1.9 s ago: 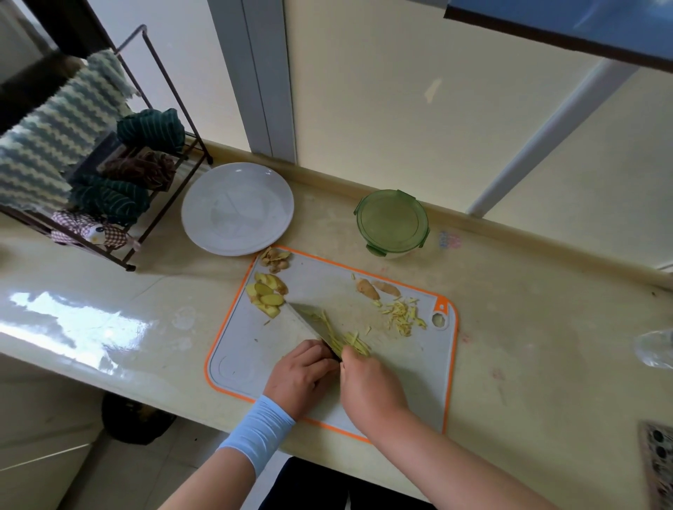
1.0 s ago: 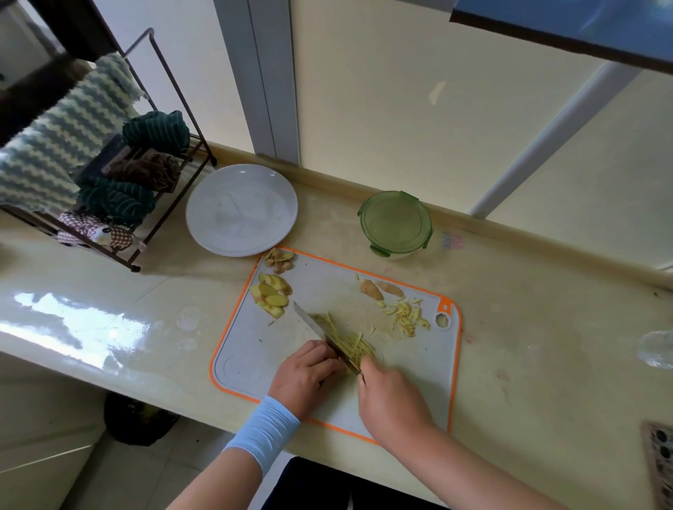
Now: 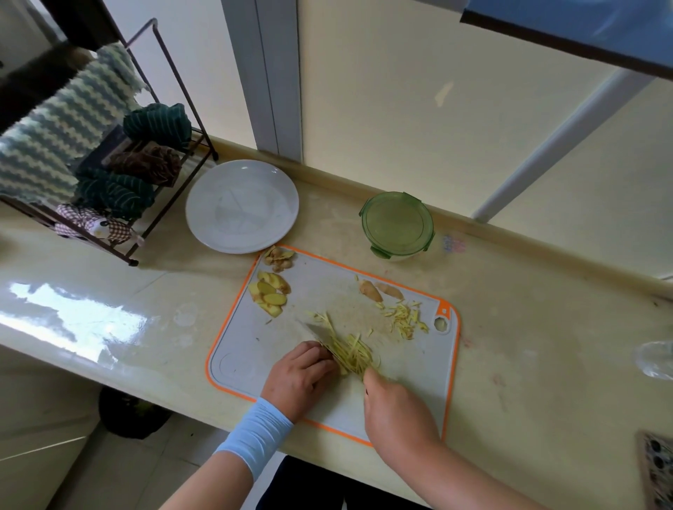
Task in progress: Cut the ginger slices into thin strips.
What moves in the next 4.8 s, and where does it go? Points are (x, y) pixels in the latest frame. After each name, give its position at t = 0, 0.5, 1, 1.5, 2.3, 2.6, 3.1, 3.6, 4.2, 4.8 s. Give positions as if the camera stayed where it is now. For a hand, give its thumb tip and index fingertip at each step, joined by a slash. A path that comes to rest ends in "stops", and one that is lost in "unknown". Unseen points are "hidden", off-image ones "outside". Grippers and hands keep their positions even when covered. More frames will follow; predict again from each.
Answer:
kitchen knife: (339, 351) (318, 331) (316, 331) (336, 348) (320, 334) (330, 345) (317, 330) (331, 345) (340, 354) (349, 366)
right hand: (372, 391)/(363, 383) (349, 362)/(344, 358) (347, 359)/(342, 357) (369, 391)/(363, 384) (353, 370)/(346, 364) (364, 383)/(358, 374) (349, 361)/(341, 356) (363, 385)/(355, 376) (370, 394)/(365, 391) (384, 408)/(376, 399)

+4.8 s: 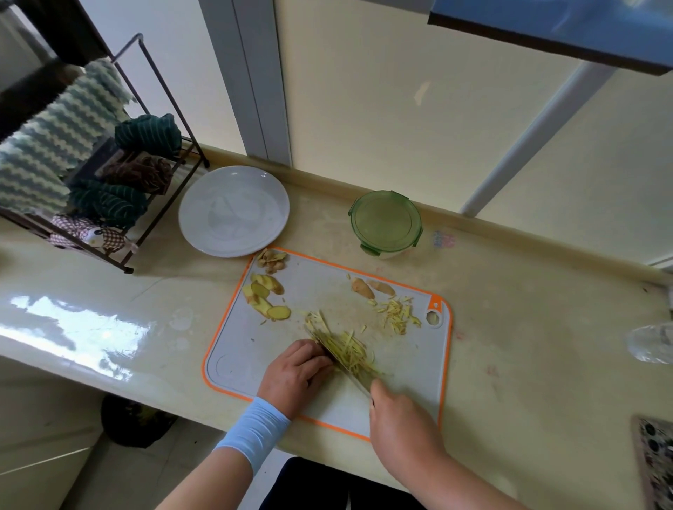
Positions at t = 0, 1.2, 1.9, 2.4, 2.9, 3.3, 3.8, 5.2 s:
kitchen knife: (343, 363) (337, 356) (342, 361) (324, 345) (322, 343) (322, 343) (334, 360) (322, 347)
right hand: (378, 402)/(370, 394) (370, 393)/(366, 388) (375, 399)/(371, 400) (355, 377)/(357, 380) (352, 374)/(351, 372) (352, 371)/(353, 371) (373, 401)/(364, 387) (352, 384)/(348, 378)

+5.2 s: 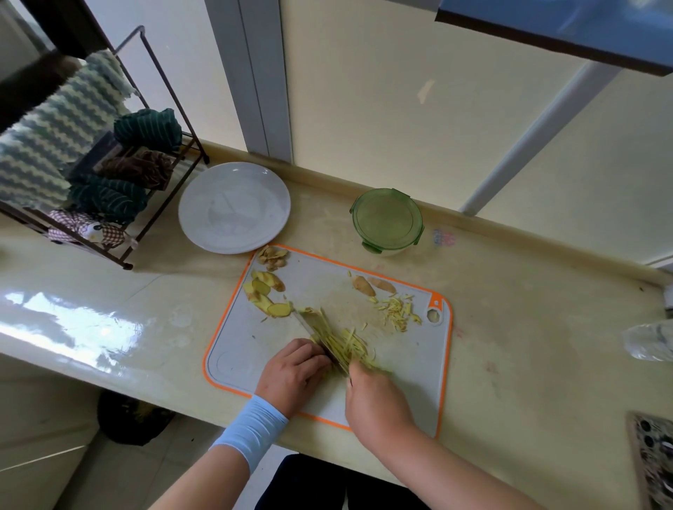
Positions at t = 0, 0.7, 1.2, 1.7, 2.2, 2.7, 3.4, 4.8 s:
kitchen knife: (324, 344) (327, 348) (335, 355) (319, 336) (320, 338) (330, 354) (340, 356) (330, 330)
oval ginger slice: (279, 309) (279, 309) (279, 309) (279, 309) (279, 309) (279, 309) (279, 309) (294, 322)
left hand: (326, 360)/(331, 359) (326, 358)/(329, 358) (329, 358)/(329, 358) (324, 360)/(328, 357) (323, 362)/(327, 359) (322, 357)/(328, 359) (325, 360)/(327, 360) (279, 306)/(283, 300)
right hand: (354, 382)/(349, 375) (357, 381)/(354, 381) (367, 388)/(367, 393) (345, 364)/(346, 365) (352, 366)/(346, 359) (366, 390)/(358, 384) (379, 395)/(369, 392) (360, 358)/(373, 370)

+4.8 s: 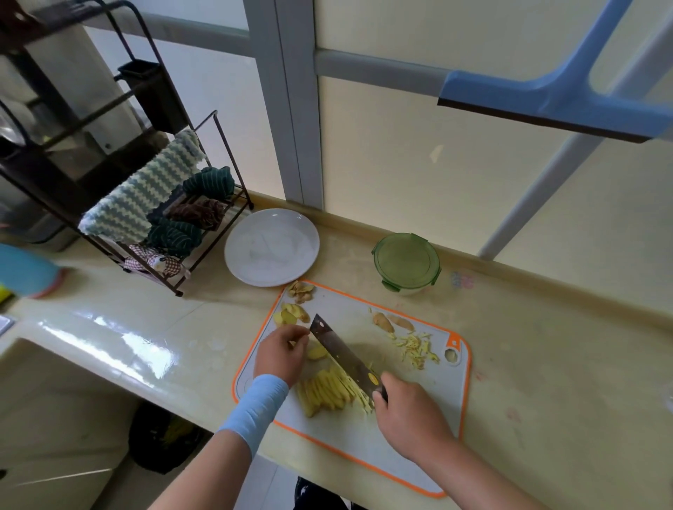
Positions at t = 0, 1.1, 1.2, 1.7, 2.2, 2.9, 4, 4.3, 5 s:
kitchen knife: (348, 359) (345, 378) (344, 377) (345, 382) (350, 385) (338, 370) (352, 393) (333, 366) (333, 366)
oval ginger slice: (317, 351) (301, 337) stops
left hand: (304, 334)/(307, 329) (337, 391)/(342, 388) stops
right hand: (375, 388)/(387, 400) (370, 406)/(374, 411) (370, 407)/(373, 411) (371, 413)/(372, 419) (383, 418)/(378, 421) (366, 403)/(364, 401) (379, 425)/(377, 422) (358, 396)/(361, 401) (359, 395)/(361, 402)

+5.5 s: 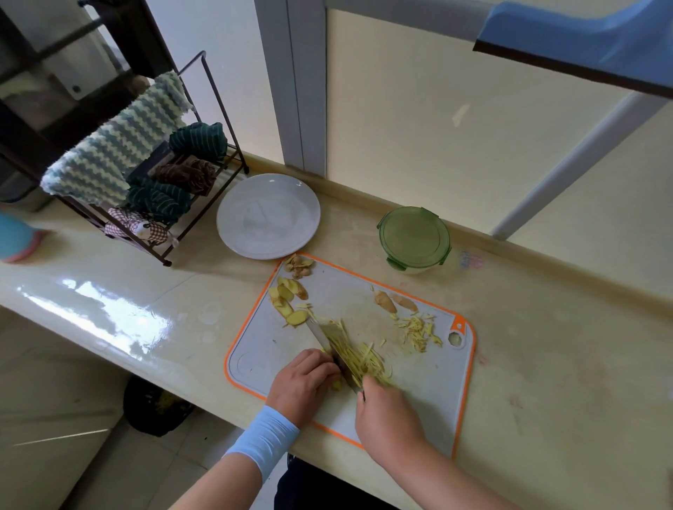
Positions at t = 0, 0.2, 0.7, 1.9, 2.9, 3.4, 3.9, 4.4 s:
kitchen knife: (336, 355) (338, 354) (332, 350) (342, 364) (341, 361) (340, 362) (345, 373) (344, 370)
right hand: (361, 390)/(364, 396) (362, 386)/(365, 392) (358, 381)/(363, 388) (367, 397)/(372, 405) (367, 391)/(373, 399) (366, 390)/(370, 398) (382, 410)/(374, 386) (377, 404)/(372, 395)

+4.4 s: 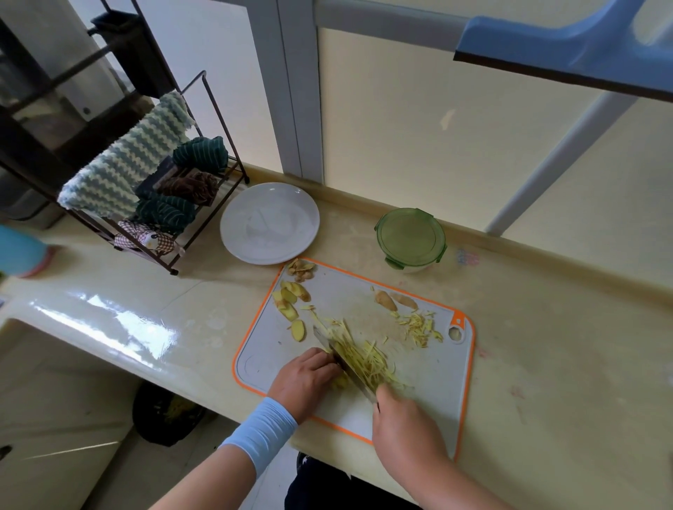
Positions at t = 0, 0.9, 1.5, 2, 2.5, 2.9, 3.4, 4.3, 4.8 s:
kitchen knife: (348, 367) (344, 365) (348, 370) (350, 370) (338, 352) (341, 364) (348, 372) (328, 348) (340, 362)
right hand: (381, 399)/(376, 390) (378, 400)/(370, 396) (382, 404)/(375, 398) (383, 404)/(378, 396) (362, 381)/(369, 389) (372, 398)/(366, 393) (377, 403)/(374, 405) (356, 379)/(351, 372) (372, 399)/(365, 391)

